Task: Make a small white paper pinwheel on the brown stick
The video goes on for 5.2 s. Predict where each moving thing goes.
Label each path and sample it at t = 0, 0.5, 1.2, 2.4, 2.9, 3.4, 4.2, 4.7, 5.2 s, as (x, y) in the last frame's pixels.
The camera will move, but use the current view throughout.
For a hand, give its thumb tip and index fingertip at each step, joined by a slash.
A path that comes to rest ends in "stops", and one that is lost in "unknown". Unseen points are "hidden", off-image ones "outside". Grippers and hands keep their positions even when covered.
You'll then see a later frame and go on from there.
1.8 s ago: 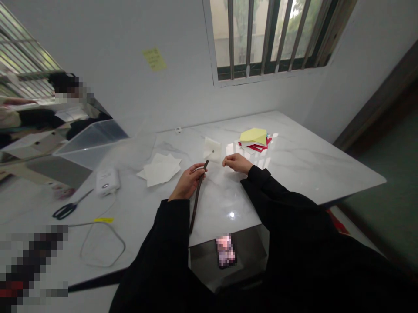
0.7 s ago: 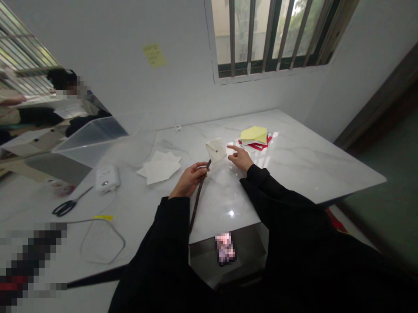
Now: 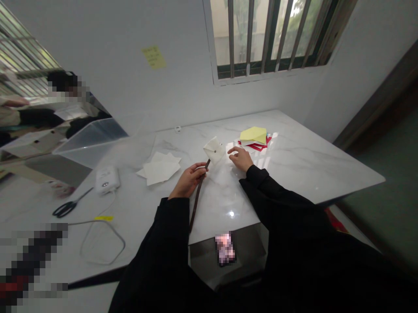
brown stick: (197, 195) (197, 196) (197, 197) (197, 196) (197, 195) (196, 195) (198, 189) (215, 184) (218, 186)
white paper pinwheel: (214, 150) (214, 150) (215, 151) (212, 149) (213, 150) (214, 150) (197, 142) (191, 142) (188, 150)
left hand: (208, 170)/(207, 165) (208, 170)/(207, 165) (208, 170)/(207, 165) (207, 169)/(207, 165) (207, 169)/(207, 165) (207, 169)/(206, 165) (198, 165)/(197, 159) (203, 164)/(199, 158) (193, 162)/(187, 155)
right hand: (232, 157)/(228, 153) (231, 160)/(227, 165) (232, 159)/(228, 163) (223, 166)/(223, 172) (230, 155)/(227, 151) (225, 157)/(226, 158) (226, 160)/(223, 164) (207, 170)/(208, 179) (207, 177)/(208, 183)

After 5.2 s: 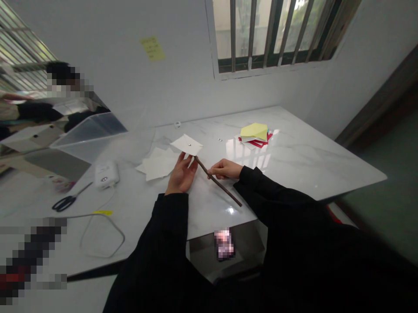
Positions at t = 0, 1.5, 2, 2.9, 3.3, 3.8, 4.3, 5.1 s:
brown stick: (217, 183) (208, 200) (199, 210) (203, 215) (207, 204) (203, 203) (202, 205) (206, 208)
white paper pinwheel: (187, 145) (196, 156) (197, 157) (205, 155) (190, 151) (191, 151) (194, 152) (198, 157)
left hand: (192, 157)/(186, 150) (198, 156)/(198, 151) (199, 157)/(198, 152) (197, 158)/(193, 159) (183, 157)/(182, 162) (180, 156)/(182, 163) (183, 155)/(183, 164) (187, 155)/(186, 163)
right hand: (206, 173)/(207, 179) (202, 157)/(202, 158) (202, 157)/(205, 158) (209, 153)/(211, 155) (211, 170)/(212, 165) (217, 161)/(217, 162) (219, 159)/(218, 159) (207, 151)/(208, 145)

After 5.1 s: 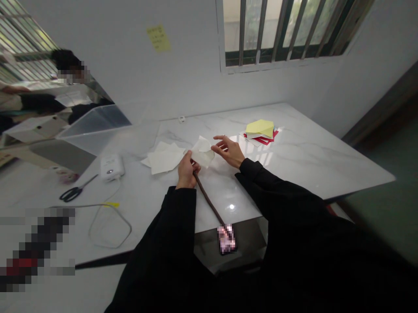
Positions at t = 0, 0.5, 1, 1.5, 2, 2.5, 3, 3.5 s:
brown stick: (210, 203) (207, 208) (206, 214) (205, 214) (205, 212) (199, 208) (195, 209) (196, 217)
white paper pinwheel: (203, 152) (211, 153) (217, 153) (213, 153) (208, 150) (208, 147) (213, 151) (266, 106)
left hand: (192, 149)/(190, 157) (200, 153)/(196, 155) (214, 161)/(209, 157) (202, 151)/(203, 159) (196, 147)/(198, 157) (195, 147)/(194, 156) (202, 150)/(198, 161) (203, 152)/(206, 154)
right hand: (212, 146)/(213, 140) (218, 151)/(217, 145) (223, 143)/(222, 145) (220, 144)/(221, 146) (223, 147)/(225, 146) (223, 145)/(221, 140) (220, 148)/(220, 150) (276, 110)/(273, 101)

